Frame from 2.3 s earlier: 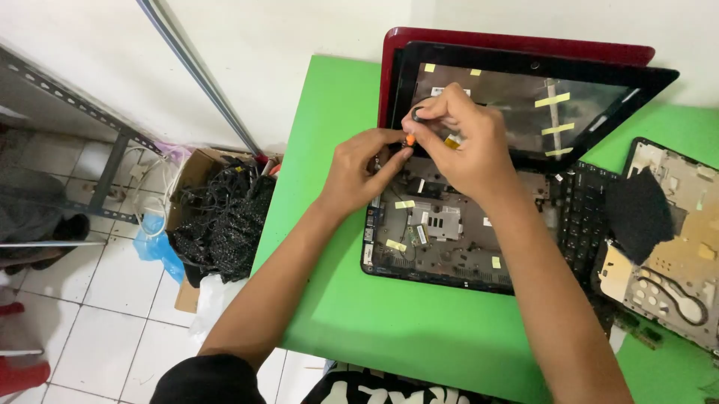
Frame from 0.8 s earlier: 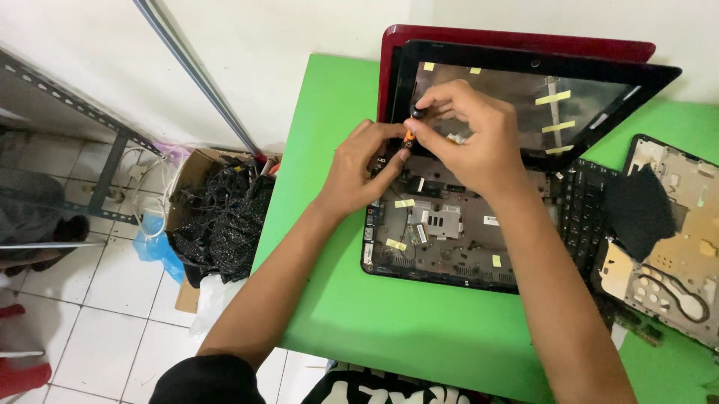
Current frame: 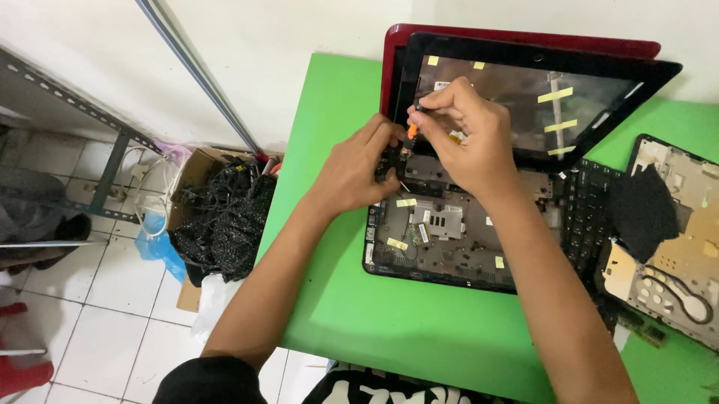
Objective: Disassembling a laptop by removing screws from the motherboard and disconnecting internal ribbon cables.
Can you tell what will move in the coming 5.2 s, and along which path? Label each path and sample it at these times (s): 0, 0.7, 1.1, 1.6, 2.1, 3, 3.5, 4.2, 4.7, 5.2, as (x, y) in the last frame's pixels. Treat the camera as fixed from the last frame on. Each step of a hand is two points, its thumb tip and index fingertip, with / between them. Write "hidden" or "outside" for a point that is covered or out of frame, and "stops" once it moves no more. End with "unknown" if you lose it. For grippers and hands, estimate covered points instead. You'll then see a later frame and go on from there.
right hand: (417, 112)/(428, 107) (411, 116)/(425, 107) (410, 120)/(422, 108) (412, 119)/(424, 107) (411, 121)/(417, 111) (411, 117)/(417, 105) (405, 121)/(414, 110) (405, 124)/(414, 109) (408, 121)/(422, 108) (414, 119)/(427, 113)

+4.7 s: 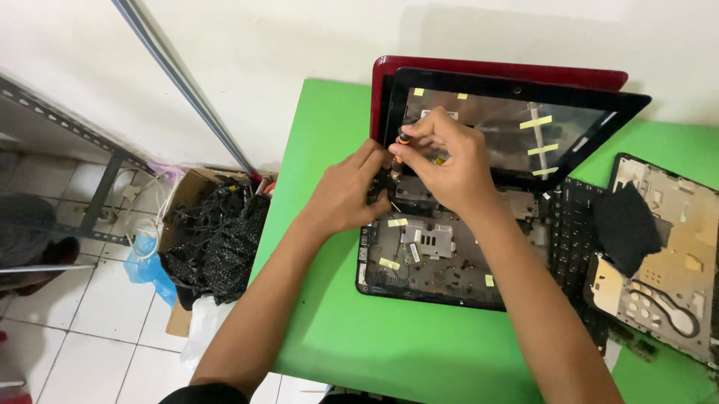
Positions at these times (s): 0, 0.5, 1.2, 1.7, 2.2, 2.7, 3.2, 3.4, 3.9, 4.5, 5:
orange and black screwdriver: (399, 156) (399, 156) (472, 113) (516, 124) (667, 152) (687, 151) outside outside outside (697, 214) (628, 218)
black cloth piece: (627, 228) (627, 228) (627, 228) (627, 228) (627, 228) (627, 228) (627, 228) (627, 228) (625, 228) (573, 274) (554, 246)
left hand: (383, 198)/(387, 166) (385, 196)/(385, 168) (380, 191)/(388, 182) (375, 196)/(382, 184) (369, 193)/(379, 184) (399, 214)/(404, 191) (400, 206)/(406, 190) (429, 224)/(431, 216) (589, 278)/(644, 245) (527, 319)/(578, 259) (413, 266)/(419, 235)
right hand: (396, 147)/(409, 135) (401, 145)/(413, 139) (484, 101)/(523, 77) (535, 103)/(577, 83) outside outside outside outside outside (686, 171)/outside (610, 183)/(621, 143)

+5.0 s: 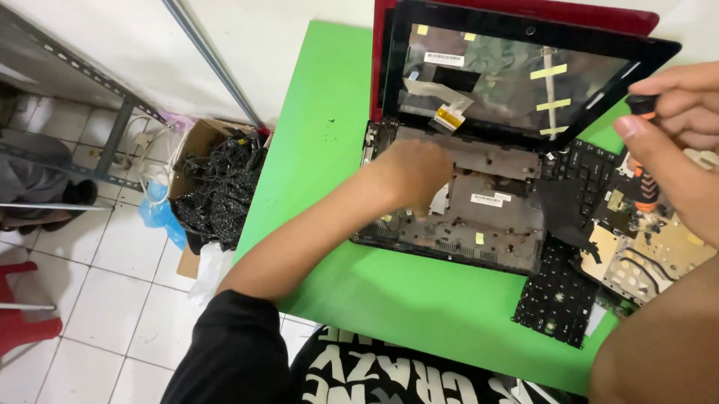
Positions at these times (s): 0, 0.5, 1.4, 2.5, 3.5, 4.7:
orange and black screwdriver: (644, 168) (658, 178) (692, 137) outside hidden outside
laptop palmrest cover with metal underside: (652, 230) (652, 230) (652, 230) (652, 230) (686, 208) outside
left hand: (415, 216)/(424, 186) (397, 210)/(418, 175) (465, 207)/(492, 176) (521, 236)/(553, 207) (597, 274)/(614, 266) (613, 292)/(615, 246)
right hand: (629, 130)/(649, 84) (648, 128)/(662, 84) (680, 105)/(665, 92) (702, 191)/outside (616, 290)/(626, 241) (684, 261)/(700, 238)

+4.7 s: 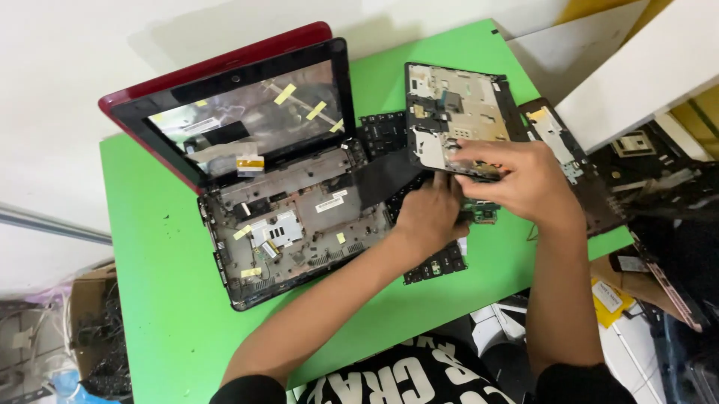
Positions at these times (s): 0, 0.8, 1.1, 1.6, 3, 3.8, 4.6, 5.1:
orange and black screwdriver: (494, 171) (517, 169) (522, 167) (518, 169) hidden hidden hidden (420, 179)
laptop palmrest cover with metal underside: (462, 121) (471, 119) (471, 118) (470, 118) (453, 136) (445, 128) stops
green laptop motherboard: (477, 202) (477, 202) (477, 202) (485, 206) (377, 259) (312, 248) (231, 184) (244, 187)
small narrow green circuit board: (481, 217) (481, 217) (481, 217) (481, 217) (481, 217) (459, 247) (382, 201) (395, 199)
left hand: (467, 221)/(447, 187) (435, 184)/(434, 180) (443, 192)/(452, 166) (473, 216)/(469, 154) (352, 231)/(362, 207) (287, 222)/(296, 207) (224, 205)/(213, 193) (238, 210)/(229, 198)
right hand: (466, 180)/(460, 160) (482, 175)/(474, 156) (486, 180)/(482, 146) (480, 183)/(478, 148) (445, 209)/(435, 185) (493, 267)/(480, 243) (405, 191)/(386, 173) (412, 195)/(397, 184)

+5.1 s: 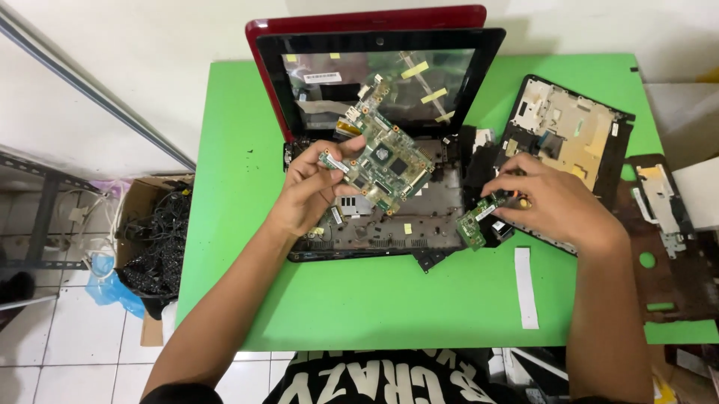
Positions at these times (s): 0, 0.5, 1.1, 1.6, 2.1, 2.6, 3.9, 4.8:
orange and black screwdriver: (517, 202) (518, 196) (521, 188) (488, 206) (484, 211) (487, 211) (526, 205) (522, 202)
green laptop motherboard: (385, 159) (385, 156) (373, 149) (379, 153) (381, 156) (382, 156) (384, 161) (385, 164)
small narrow green circuit board: (482, 213) (457, 214) (458, 184) (456, 202) (451, 205) (447, 204) (476, 199) (473, 177)
right hand: (502, 215)/(489, 199) (472, 208)/(455, 206) (490, 191)/(487, 171) (475, 208)/(459, 211) (469, 202)/(451, 209) (466, 209)/(452, 204) (485, 212)/(493, 200) (480, 198)/(494, 179)

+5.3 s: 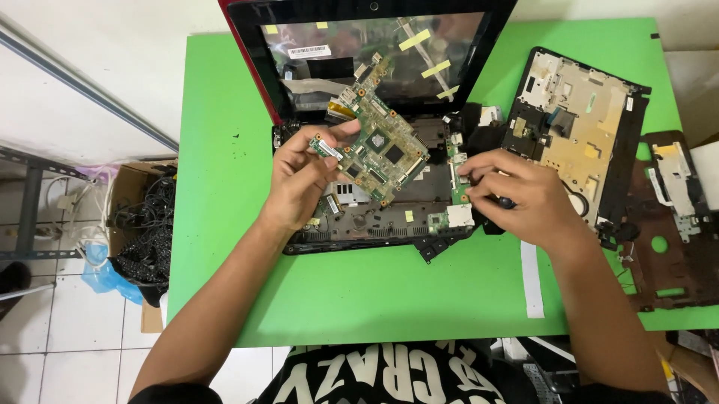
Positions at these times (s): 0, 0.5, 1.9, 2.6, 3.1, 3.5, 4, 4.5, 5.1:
green laptop motherboard: (381, 147) (383, 151) (386, 150) (386, 170) (387, 170) (388, 169) (386, 171) (386, 172) (390, 179)
left hand: (334, 160)/(336, 144) (335, 162)/(338, 148) (343, 166)/(340, 149) (351, 171)/(355, 155) stops
right hand: (472, 185)/(476, 195) (470, 192)/(483, 211) (483, 201)/(470, 195) (443, 235)/(451, 200) (428, 225)/(444, 178) (424, 202)/(443, 165) (441, 185)/(442, 163) (446, 184)/(441, 162) (461, 179)/(455, 172)

